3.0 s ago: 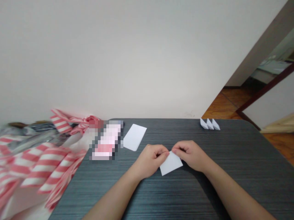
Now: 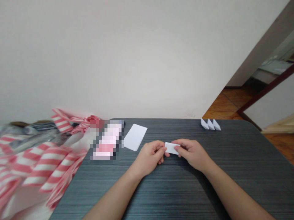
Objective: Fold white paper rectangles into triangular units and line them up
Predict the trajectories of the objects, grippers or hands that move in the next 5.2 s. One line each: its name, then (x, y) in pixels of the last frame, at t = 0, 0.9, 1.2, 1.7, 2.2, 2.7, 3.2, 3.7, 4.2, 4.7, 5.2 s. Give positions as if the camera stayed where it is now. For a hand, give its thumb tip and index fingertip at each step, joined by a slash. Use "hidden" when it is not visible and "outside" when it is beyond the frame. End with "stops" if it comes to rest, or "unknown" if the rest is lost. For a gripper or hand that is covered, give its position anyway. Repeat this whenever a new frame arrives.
white folded paper sheet: (172, 149) (172, 152) (172, 154) (174, 155) (174, 157) (174, 154) (173, 152) (173, 152) (173, 150) (173, 149) (170, 156)
left hand: (168, 149)/(169, 153) (168, 152)/(170, 158) (168, 153)/(170, 159) (168, 153)/(171, 162) (170, 154)/(171, 163) (169, 152)/(170, 161) (168, 151)/(169, 160) (169, 151)/(169, 159) (168, 149)/(168, 156) (168, 150)/(167, 154) (168, 151)/(167, 158)
right hand: (175, 148)/(170, 146) (172, 150)/(168, 152) (171, 150)/(169, 153) (171, 150)/(171, 155) (172, 149)/(172, 156) (172, 148)/(173, 155) (174, 147)/(174, 155) (175, 148)/(176, 154) (176, 147)/(178, 152) (178, 146)/(180, 152) (173, 150)/(174, 156)

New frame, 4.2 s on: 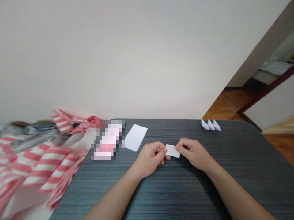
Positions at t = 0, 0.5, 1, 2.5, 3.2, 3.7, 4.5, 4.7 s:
white folded paper sheet: (173, 151) (173, 150) (170, 156) (171, 154) (172, 152) (171, 157) (171, 153) (170, 152)

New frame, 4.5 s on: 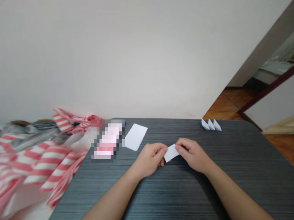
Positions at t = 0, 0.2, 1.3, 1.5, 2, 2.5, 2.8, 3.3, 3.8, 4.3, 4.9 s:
left hand: (168, 149)/(168, 159) (168, 148)/(169, 157) (167, 147)/(171, 152) (168, 147)/(172, 151) (168, 148)/(170, 156) (171, 155)/(173, 160) (170, 152)/(172, 159) (169, 149)/(171, 156) (171, 153)/(172, 155) (169, 151)/(170, 159) (169, 150)/(169, 158)
right hand: (176, 147)/(178, 154) (175, 148)/(181, 156) (173, 156)/(174, 150) (172, 160)/(172, 153) (173, 153)/(171, 157) (174, 148)/(173, 151) (174, 148)/(173, 151) (172, 152)/(170, 142) (174, 150)/(171, 142) (173, 151)/(171, 142) (173, 152)/(173, 153)

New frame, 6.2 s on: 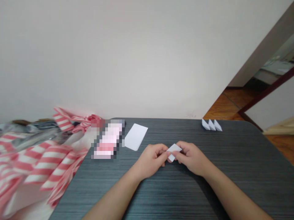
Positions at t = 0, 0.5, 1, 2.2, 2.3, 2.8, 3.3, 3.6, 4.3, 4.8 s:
left hand: (172, 153)/(171, 160) (170, 152)/(170, 162) (172, 153)/(173, 163) (170, 152)/(169, 163) (170, 152)/(169, 162) (169, 151)/(169, 162) (167, 147)/(168, 155) (170, 151)/(169, 159) (172, 154)/(171, 163) (171, 151)/(169, 160)
right hand: (173, 153)/(176, 158) (172, 154)/(174, 159) (172, 154)/(176, 160) (172, 153)/(172, 160) (172, 153)/(173, 160) (175, 151)/(178, 158) (178, 148)/(180, 154) (175, 152)/(178, 158) (172, 154)/(175, 160) (174, 151)/(178, 157)

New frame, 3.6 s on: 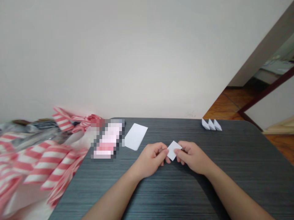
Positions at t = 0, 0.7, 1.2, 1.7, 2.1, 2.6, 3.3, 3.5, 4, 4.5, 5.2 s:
left hand: (170, 150)/(169, 158) (172, 153)/(171, 162) (170, 151)/(169, 159) (170, 149)/(167, 159) (168, 146)/(165, 149) (168, 145)/(167, 151) (169, 148)/(169, 154) (168, 148)/(168, 156) (169, 148)/(168, 154) stops
right hand: (174, 151)/(178, 158) (172, 154)/(174, 160) (174, 150)/(178, 157) (173, 150)/(177, 156) (176, 148)/(175, 154) (173, 154)/(168, 146) (175, 150)/(169, 148) (175, 150)/(168, 148) (174, 153)/(167, 152) (173, 154)/(166, 153) (174, 151)/(172, 155)

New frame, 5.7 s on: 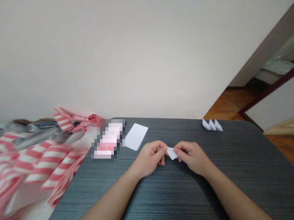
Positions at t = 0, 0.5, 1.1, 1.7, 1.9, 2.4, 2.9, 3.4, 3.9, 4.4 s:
left hand: (169, 148)/(169, 154) (170, 150)/(170, 155) (170, 151)/(169, 156) (170, 151)/(169, 157) (170, 151)/(169, 158) (168, 148)/(169, 158) (169, 148)/(169, 157) (169, 148)/(169, 159) (170, 151)/(171, 160) (169, 150)/(169, 159)

